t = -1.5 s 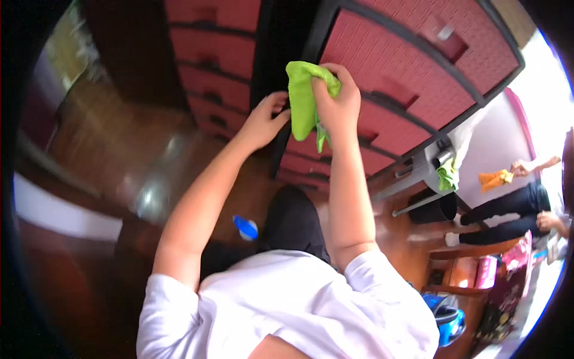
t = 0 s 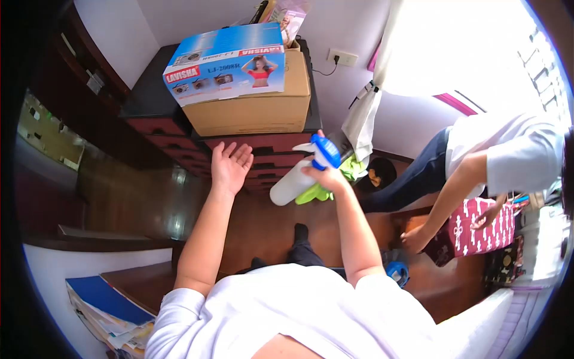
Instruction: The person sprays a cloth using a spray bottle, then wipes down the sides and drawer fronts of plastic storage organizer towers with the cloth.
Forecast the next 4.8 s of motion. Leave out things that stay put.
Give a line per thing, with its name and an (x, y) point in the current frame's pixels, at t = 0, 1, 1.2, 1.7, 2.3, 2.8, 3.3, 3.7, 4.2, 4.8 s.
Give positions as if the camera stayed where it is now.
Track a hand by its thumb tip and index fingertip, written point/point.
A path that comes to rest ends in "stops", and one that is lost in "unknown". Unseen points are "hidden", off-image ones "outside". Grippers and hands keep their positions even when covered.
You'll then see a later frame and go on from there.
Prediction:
green microfiber cloth: (314, 193) (327, 168) (326, 170) (332, 184) (332, 179) (317, 193) (337, 183) (313, 196) (341, 109) (291, 118)
white spray bottle with blue top: (303, 172) (317, 150) (316, 151) (322, 159) (323, 149) (309, 162) (316, 161) (315, 152) (312, 138) (262, 164)
red and black plastic drawer tower: (265, 153) (254, 156) (250, 157) (256, 169) (260, 173) (259, 179) (265, 161) stops
left hand: (222, 142)/(236, 142) (192, 128)/(197, 127) (192, 125)/(197, 122) (196, 128)/(201, 125) (188, 138)/(191, 134) (179, 129)/(183, 128) (192, 150)/(197, 150) (309, 192)/(290, 141) (312, 167)/(300, 133) (281, 182)/(278, 163)
right hand: (302, 172)/(320, 133) (313, 145)/(310, 140) (311, 147)/(309, 143) (318, 160)/(324, 135) (316, 158)/(312, 135) (297, 177)/(289, 156) (307, 180)/(310, 147) (296, 176)/(298, 163) (377, 95)/(352, 90) (308, 115)/(291, 109)

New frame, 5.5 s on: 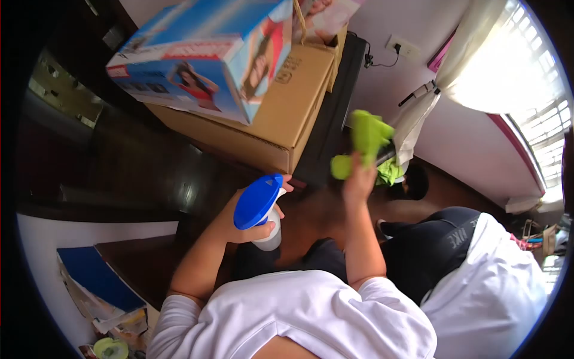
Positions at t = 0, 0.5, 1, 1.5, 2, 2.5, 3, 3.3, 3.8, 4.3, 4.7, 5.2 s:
green microfiber cloth: (366, 139) (353, 140) (332, 161) (342, 102) (318, 169) (327, 143) (338, 162) (332, 165) (316, 177) (320, 166) (323, 148) (330, 123)
white spray bottle with blue top: (263, 215) (277, 207) (289, 206) (283, 202) (295, 209) (322, 212) (326, 196) (316, 202) (306, 212) (293, 209) hidden hidden
left hand: (271, 226)/(285, 180) (281, 212)/(281, 187) (293, 212)/(290, 189) (285, 208)/(280, 184) (297, 215)/(297, 193) (324, 214)/(331, 200) (329, 198)/(329, 184) (320, 203)/(320, 191) (309, 216)/(309, 202) (295, 216)/(298, 201) (302, 211)/(307, 206) (309, 197)/(313, 187)
right hand: (357, 152)/(357, 139) (352, 144)/(355, 132) (325, 164)/(324, 157) (342, 105)/(341, 96) (315, 182)/(314, 172) (325, 150)/(327, 139) (343, 166)/(341, 158) (337, 166)/(333, 162) (311, 186)/(310, 181) (316, 170)/(314, 165) (320, 152)/(319, 147) (327, 129)/(328, 121)

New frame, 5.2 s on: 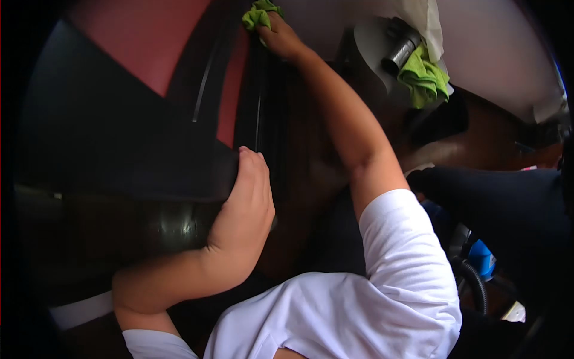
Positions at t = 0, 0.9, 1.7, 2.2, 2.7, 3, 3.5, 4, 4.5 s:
green microfiber cloth: (260, 16) (290, 55) (298, 148) (300, 128) (296, 179) (296, 139) (303, 180) hidden (45, 136)
left hand: (248, 194)/(251, 161) (247, 185)/(258, 162) (278, 207)/(284, 187) (287, 212)/(287, 198) (315, 201)/(325, 188) (324, 285)/(354, 242) (246, 261)/(247, 236) unknown
right hand: (257, 28)/(256, 18) (289, 63)/(296, 51) (307, 151)/(304, 146) (291, 147)/(285, 139) (290, 203)/(283, 198) (279, 228)/(277, 212) (227, 200)/(224, 167) unknown

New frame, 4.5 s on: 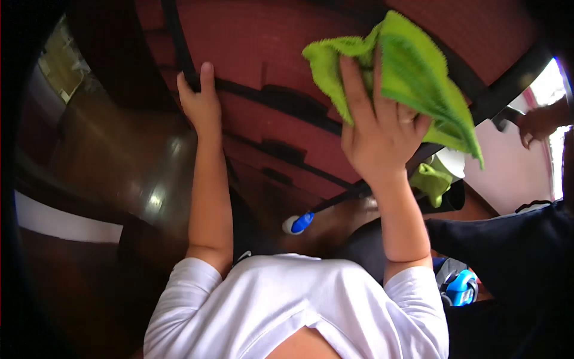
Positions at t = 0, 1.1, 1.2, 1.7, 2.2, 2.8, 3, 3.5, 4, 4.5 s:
green microfiber cloth: (404, 81) (484, 123) (486, 125) (479, 112) (235, 62) (220, 27) (235, 4) outside outside outside
red and black plastic drawer tower: (309, 103) (377, 117) (395, 111) (346, 89) stops
left hand: (206, 61)/(182, 70) (323, 125)/(277, 107) (331, 131)/(286, 110) (334, 181)/(360, 188) unknown
right hand: (352, 106)/(340, 63) (452, 129)/(472, 112) (455, 132)/(473, 115) (448, 122)/(475, 100) (226, 105)/(219, 75) (234, 12)/(243, 4) (246, 7)/outside (192, 31)/outside unknown

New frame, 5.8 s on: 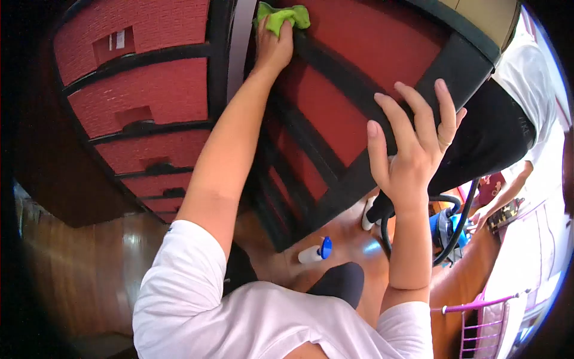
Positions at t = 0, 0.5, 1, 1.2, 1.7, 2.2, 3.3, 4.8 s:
green microfiber cloth: (283, 18) (358, 94) (255, 132) (260, 111) (273, 94) (253, 76) (250, 122) (282, 189)
left hand: (289, 24)/(290, 19) (376, 149)/(382, 113) (250, 123)/(256, 122) (235, 90)/(251, 87) (292, 107)/(283, 93) (270, 78)/(261, 69) (261, 127)/(249, 124) (300, 220)/(295, 191)
right hand: (375, 121)/(383, 104) (376, 130)/(400, 84) (365, 138)/(383, 94) (363, 141)/(380, 96) (371, 140)/(380, 97) (364, 130)/(377, 95) (298, 199)/(304, 184) (269, 210)/(273, 183)

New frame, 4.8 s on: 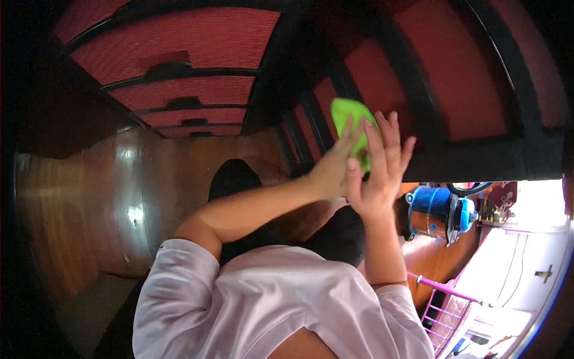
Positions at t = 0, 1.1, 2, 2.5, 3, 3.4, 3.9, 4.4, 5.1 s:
green microfiber cloth: (352, 124) (286, 59) (307, 100) (278, 88) (293, 138) (275, 105) (269, 125) (265, 119) (264, 125)
left hand: (366, 170)/(370, 132) (305, 66)/(292, 57) (316, 117)/(317, 101) (294, 103)/(289, 90) (302, 165)/(301, 146) (271, 100)/(267, 101) (282, 136)/(275, 133) (278, 131)/(275, 132) (276, 138)/(272, 131)
right hand: (349, 156)/(367, 121) (330, 142)/(340, 118) (297, 164)/(309, 135) (296, 138)/(309, 115) (298, 168)/(300, 143) (293, 174)/(291, 153) (289, 177)/(288, 156) (285, 165)/(288, 142) (280, 157)/(290, 135)

